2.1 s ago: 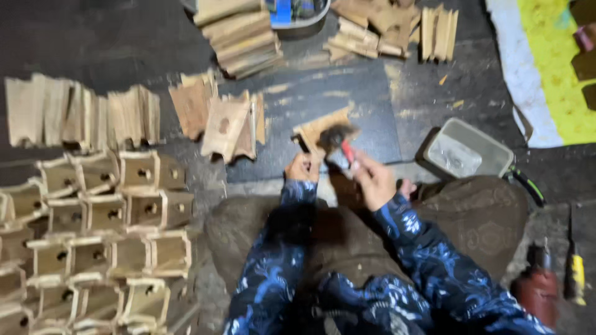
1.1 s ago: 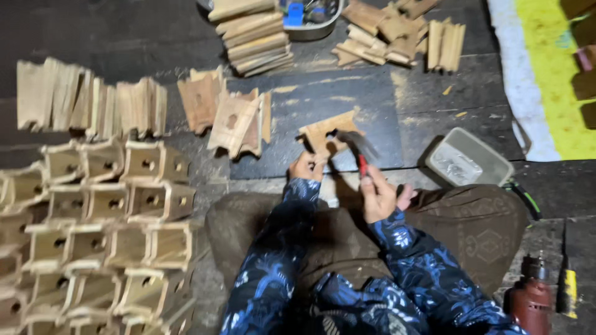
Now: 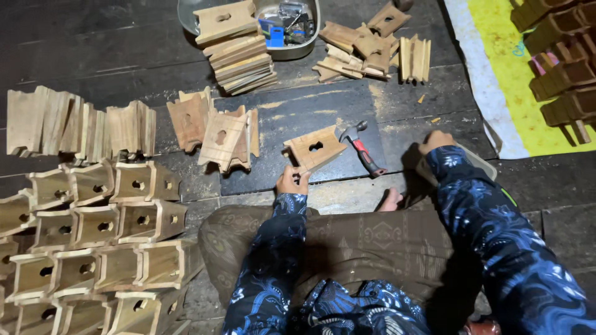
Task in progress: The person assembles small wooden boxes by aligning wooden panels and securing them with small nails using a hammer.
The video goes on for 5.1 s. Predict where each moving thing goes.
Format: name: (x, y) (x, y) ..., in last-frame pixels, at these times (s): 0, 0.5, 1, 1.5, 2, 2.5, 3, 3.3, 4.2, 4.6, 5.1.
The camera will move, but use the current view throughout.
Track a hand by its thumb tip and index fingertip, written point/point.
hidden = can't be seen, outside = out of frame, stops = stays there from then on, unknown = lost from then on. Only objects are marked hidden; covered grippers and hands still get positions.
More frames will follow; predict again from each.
claw hammer with red and black handle: (360, 148) (360, 148) (360, 148) (360, 148) (360, 148) (360, 148) (360, 148) (360, 148) (363, 145) (371, 141) (357, 163)
small nail: hidden hidden hidden hidden (351, 141) (334, 149) hidden hidden hidden hidden hidden
left hand: (310, 172)/(299, 171) (309, 173)/(299, 171) (310, 173)/(302, 171) (310, 171)/(303, 172) (311, 172)/(304, 170) (314, 172)/(305, 168) (313, 172)/(305, 169) (313, 173)/(304, 170) (331, 159)/(327, 155) (329, 158)/(327, 156) (326, 159)/(322, 160)
right hand: (422, 142)/(427, 140) (431, 131)/(433, 131) (425, 153)/(430, 149) (430, 147)/(433, 146) (357, 150)/(357, 139) (339, 151)/(337, 146) (334, 156)/(329, 142) (335, 156)/(329, 145) (366, 166)/(369, 149) (370, 155)/(376, 141) (357, 181)/(355, 160)

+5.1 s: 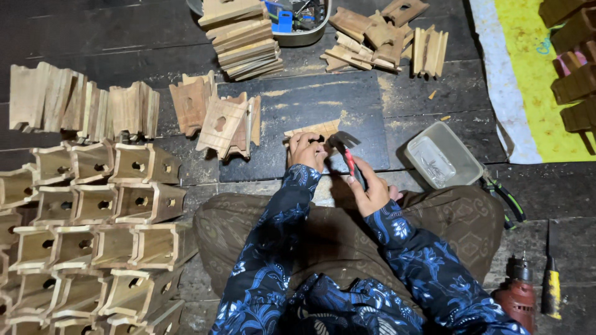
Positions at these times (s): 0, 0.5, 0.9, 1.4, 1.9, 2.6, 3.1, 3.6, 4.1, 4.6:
claw hammer with red and black handle: (350, 162) (342, 163) (347, 160) (355, 156) (345, 165) (370, 146) stops
partly assembled wooden box: (315, 139) (316, 136) (315, 136) (317, 135) (316, 142) (315, 141) (326, 171) (314, 157) (315, 154) (312, 151)
light wooden panel with keyhole cutout: (221, 126) (221, 126) (221, 126) (221, 126) (221, 126) (221, 126) (221, 126) (221, 126) (229, 117) (266, 121)
left hand: (324, 154)/(320, 154) (323, 161)/(319, 134) (323, 160)/(320, 136) (322, 158)/(320, 136) (322, 154)/(321, 136) (318, 165)/(299, 140) (315, 150)/(300, 147) outside (242, 128)/(214, 107) (285, 114)/(233, 97)
right hand: (351, 180)/(350, 158) (349, 180)/(350, 160) (348, 174)/(351, 156) (353, 179)/(357, 161) (349, 184)/(351, 164) (368, 163)/(373, 148) (345, 183)/(353, 147) (326, 180)/(325, 148) (320, 181)/(333, 150) (309, 178)/(320, 141)

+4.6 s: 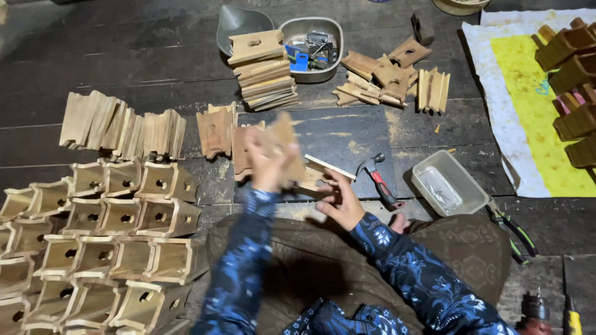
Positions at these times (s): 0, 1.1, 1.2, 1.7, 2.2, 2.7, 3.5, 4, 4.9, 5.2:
light wooden panel with keyhole cutout: (280, 149) (325, 176) (330, 175) (334, 173) (337, 169) (332, 169) stops
small nail: hidden hidden hidden hidden hidden (367, 169) (347, 178) (352, 172) hidden hidden
left hand: (298, 143)/(253, 127) (315, 196)/(304, 183) (322, 197)/(309, 185) (334, 193)/(328, 175) (342, 190)/(333, 157) (340, 188)/(333, 155) stops
right hand: (317, 203)/(329, 169) (383, 173)/(391, 169) (416, 171)/(424, 166) (428, 191)/(433, 185) (427, 176)/(426, 174) (376, 167)/(374, 164) (348, 179)/(349, 176) (357, 171)/(356, 167) (351, 182)/(346, 171) (346, 180)/(340, 175)

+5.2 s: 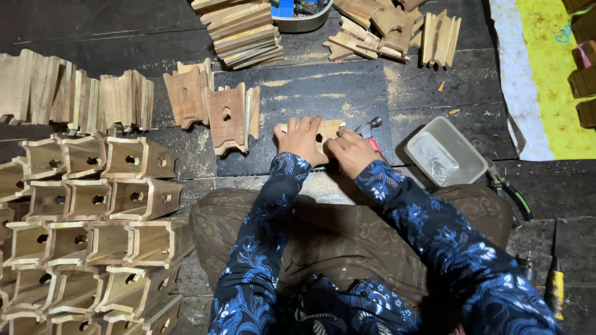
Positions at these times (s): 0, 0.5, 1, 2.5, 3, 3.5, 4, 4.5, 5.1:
claw hammer with red and black handle: (372, 142) (372, 142) (373, 145) (365, 160) (369, 159) (373, 153) (365, 159) (355, 159) (358, 154)
right hand: (335, 148)/(329, 144) (346, 143)/(344, 128) (374, 166)/(376, 146) (360, 171)/(365, 150) (362, 170)/(365, 151) (366, 166)/(370, 146) (360, 168)/(365, 150) (355, 172)/(359, 155) (351, 172)/(355, 154)

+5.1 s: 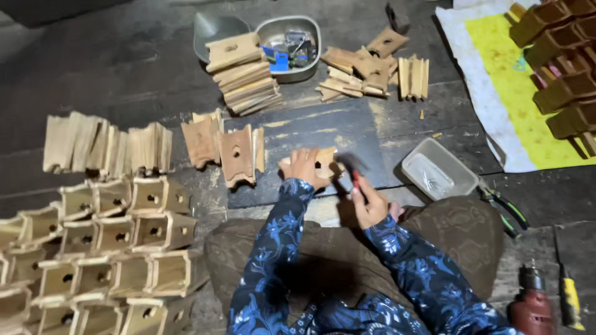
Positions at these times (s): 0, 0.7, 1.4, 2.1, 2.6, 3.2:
claw hammer with red and black handle: (355, 176) (370, 161) (372, 175) stops
light wooden panel with keyhole cutout: (317, 164) (302, 166) hidden hidden hidden hidden
left hand: (330, 183)/(317, 150) (308, 188)/(321, 171) (324, 190)/(284, 169) (311, 180)/(279, 169) (296, 161)/(297, 167) (296, 163)/(299, 170)
right hand: (350, 192)/(352, 176) (369, 173)/(372, 157) (423, 164)/(428, 160) (427, 163)/(431, 161) (405, 150)/(405, 147) (334, 170)/(336, 172)

